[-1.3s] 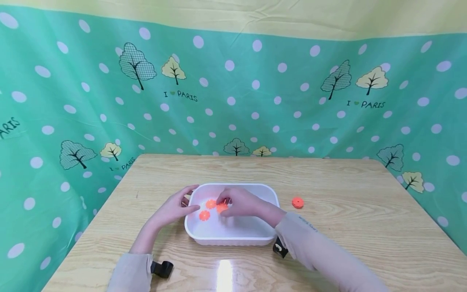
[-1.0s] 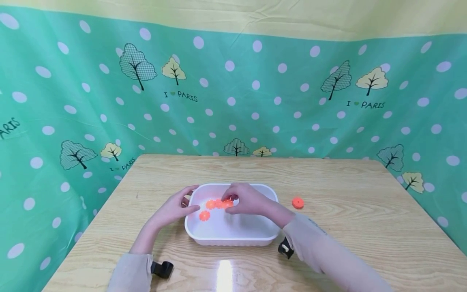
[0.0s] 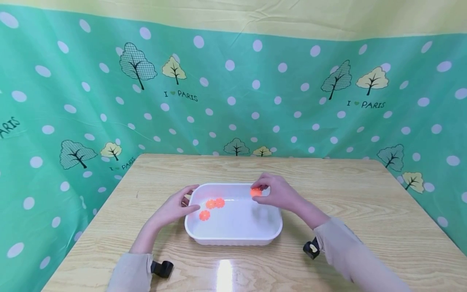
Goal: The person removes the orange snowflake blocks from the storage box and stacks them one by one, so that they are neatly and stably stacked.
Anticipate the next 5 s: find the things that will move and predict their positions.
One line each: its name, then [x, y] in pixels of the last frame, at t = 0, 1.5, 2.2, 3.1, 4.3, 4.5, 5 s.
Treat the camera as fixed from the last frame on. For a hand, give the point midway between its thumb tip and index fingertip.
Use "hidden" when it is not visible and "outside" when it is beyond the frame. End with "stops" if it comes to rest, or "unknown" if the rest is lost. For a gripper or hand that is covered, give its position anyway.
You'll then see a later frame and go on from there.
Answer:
orange snowflake block: [256, 192] [297, 197] [298, 200] hidden [297, 201] stops
right hand: [250, 196] [293, 199] [294, 203] [280, 195] [235, 199] [226, 202] [212, 213]

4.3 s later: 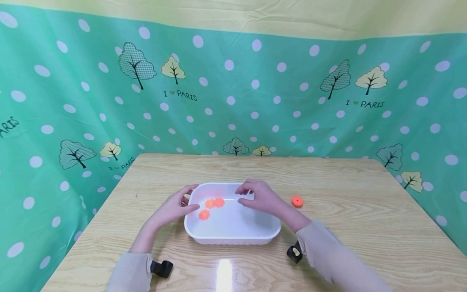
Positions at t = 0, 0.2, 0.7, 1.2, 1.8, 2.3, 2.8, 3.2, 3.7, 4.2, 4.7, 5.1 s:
orange snowflake block: [204, 215] [204, 215] [204, 215] [204, 215] [204, 215] [205, 216] [207, 218] [210, 216] [213, 209] [224, 203] [240, 196] [253, 193]
right hand: [234, 199] [226, 202] [211, 212] [206, 220] [201, 218] [199, 221] [203, 222] [206, 220] [208, 213] [219, 206] [234, 200] [248, 196]

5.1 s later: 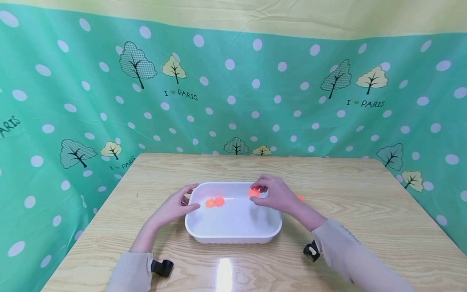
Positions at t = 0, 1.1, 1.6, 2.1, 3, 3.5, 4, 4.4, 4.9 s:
orange snowflake block: [254, 192] [290, 191] [297, 195] [298, 199] stops
right hand: [248, 196] [286, 193] [293, 198] [295, 200] [290, 197] [267, 189] [243, 193] [227, 201] [217, 206]

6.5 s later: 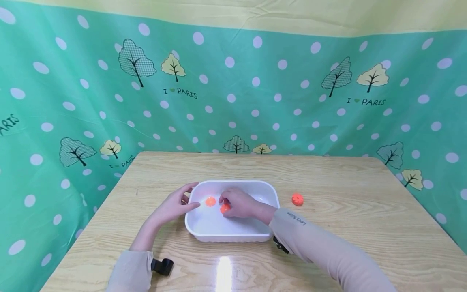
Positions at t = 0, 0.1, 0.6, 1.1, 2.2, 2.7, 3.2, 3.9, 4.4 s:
orange snowflake block: [225, 208] [225, 208] [226, 207] [225, 201] [247, 189] [261, 186] [279, 186] [297, 190] [298, 196]
right hand: [219, 210] [219, 210] [219, 210] [218, 205] [241, 192] [256, 189] [274, 189] [292, 192] [294, 197]

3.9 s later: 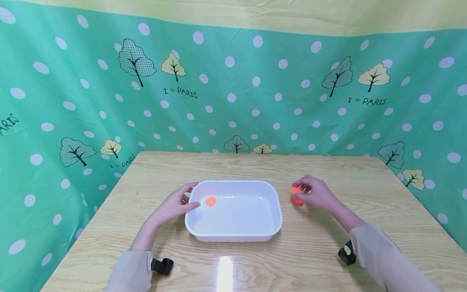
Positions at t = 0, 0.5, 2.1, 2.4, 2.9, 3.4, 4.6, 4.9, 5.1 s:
right hand: [292, 192] [294, 197] [265, 187] [251, 188] [226, 195] [211, 204] [206, 207] stops

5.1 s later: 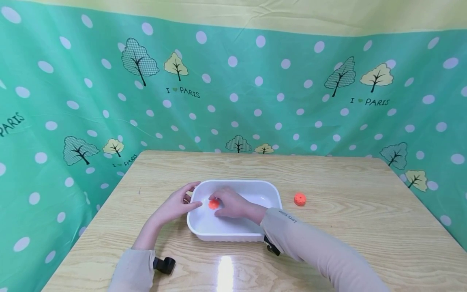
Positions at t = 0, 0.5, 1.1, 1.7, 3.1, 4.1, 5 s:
orange snowflake block: [214, 204] [216, 208] [218, 208] [225, 200] [274, 186] [299, 194] hidden
right hand: [209, 208] [210, 209] [212, 211] [219, 202] [269, 188] [294, 197] unknown

